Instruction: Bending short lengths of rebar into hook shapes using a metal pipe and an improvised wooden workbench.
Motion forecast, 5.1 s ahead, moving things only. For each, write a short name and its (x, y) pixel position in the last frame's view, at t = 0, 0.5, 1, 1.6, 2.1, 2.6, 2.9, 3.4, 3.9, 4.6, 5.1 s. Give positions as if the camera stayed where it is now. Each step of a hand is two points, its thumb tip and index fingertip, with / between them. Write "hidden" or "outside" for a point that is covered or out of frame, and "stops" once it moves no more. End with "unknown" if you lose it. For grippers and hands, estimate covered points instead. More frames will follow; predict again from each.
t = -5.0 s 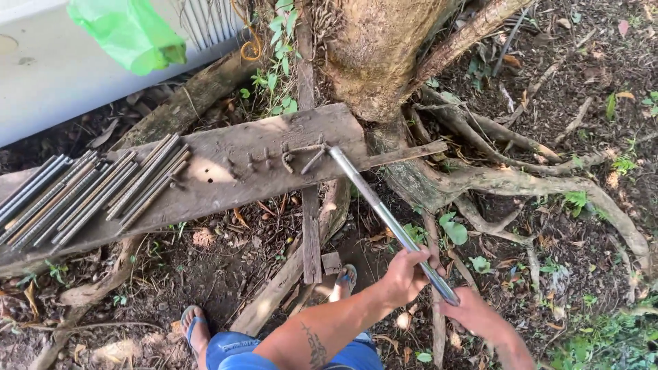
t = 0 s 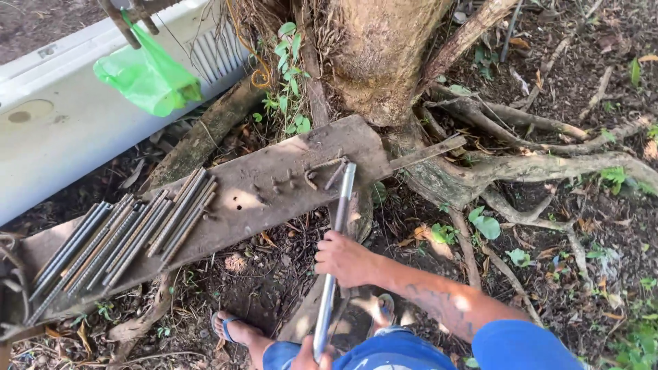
shiny metal pipe: (334, 262) (321, 266) (322, 276) (257, 265) (278, 276) (281, 274) (276, 275) (265, 274) (273, 272) stops
short hooked rebar piece: (321, 168) (321, 168) (321, 168) (310, 161) (318, 153) (334, 157) (366, 111) (377, 124) (360, 140) (371, 148) (362, 146)
left hand: (328, 348)/(319, 339) (304, 362)/(292, 329) (314, 363)/(304, 340) (283, 362)/(271, 351) (292, 358)/(277, 345) (298, 358)/(279, 347) (292, 361)/(275, 348) (287, 355)/(273, 343) (290, 358)/(275, 344) (290, 353)/(274, 342) (292, 352)/(277, 343)
right hand: (333, 273)/(333, 272) (320, 280)/(319, 280) (319, 304)/(320, 304) (325, 149)/(314, 143) (326, 152)/(324, 148) (339, 159)/(332, 155) (370, 122)/(367, 115) (380, 127)/(378, 119) (365, 159)/(374, 131) (385, 164)/(384, 157) (377, 166)/(378, 156)

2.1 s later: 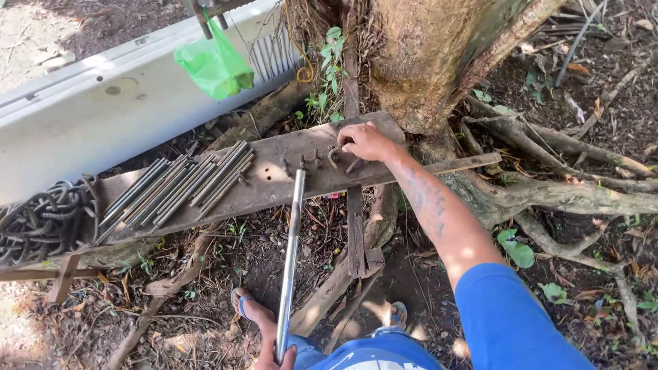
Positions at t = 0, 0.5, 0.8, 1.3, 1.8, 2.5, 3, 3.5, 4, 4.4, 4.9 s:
shiny metal pipe: (290, 265) (292, 264) (287, 263) (278, 263) (285, 259) (285, 257) (283, 257) (299, 249) (332, 243) (332, 240) (327, 234)
short hooked rebar piece: (337, 150) (351, 154) (385, 116) (395, 127) (377, 142) (386, 151) (379, 148) (317, 217) (132, 243) hidden hidden
left hand: (292, 345)/(279, 330) (297, 345)/(281, 331) (291, 346)/(277, 332) (288, 342)/(276, 328) (289, 342)/(278, 327) (290, 339)/(277, 326) (293, 338)/(279, 327) (304, 332)/(294, 325) (334, 320)/(323, 310) (325, 323)/(318, 315) (326, 315)/(319, 305)
right hand: (344, 149)/(342, 146) (355, 156)/(348, 152) (388, 125)/(386, 119) (395, 129)/(394, 123) (379, 159)/(391, 135) (399, 166)/(398, 159) (390, 167)/(392, 158) (346, 214)/(342, 207) (154, 208)/(149, 207) (114, 236)/(92, 209) (279, 267)/(279, 262)

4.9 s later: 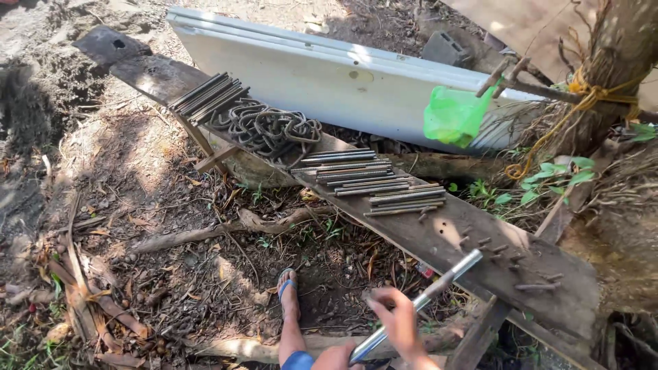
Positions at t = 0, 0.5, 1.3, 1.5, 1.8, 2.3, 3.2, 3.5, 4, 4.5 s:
shiny metal pipe: (415, 305) (398, 300) (453, 339) (456, 346) (456, 342) (452, 334) stops
left hand: (360, 367)/(359, 353) (359, 359)/(356, 346) (384, 363)/(382, 347) (381, 366)/(379, 351) (376, 360)/(377, 350) (374, 350)/(376, 342) (377, 353)/(377, 347) (377, 354)/(375, 346) (381, 357)/(379, 347) (382, 358)/(378, 347)
right hand: (373, 298)/(375, 294) (466, 337)/(472, 332) (477, 339)/(483, 335) (473, 336)/(482, 331) (470, 329)/(475, 325) (464, 323)/(469, 318) (463, 321)/(469, 316) stops

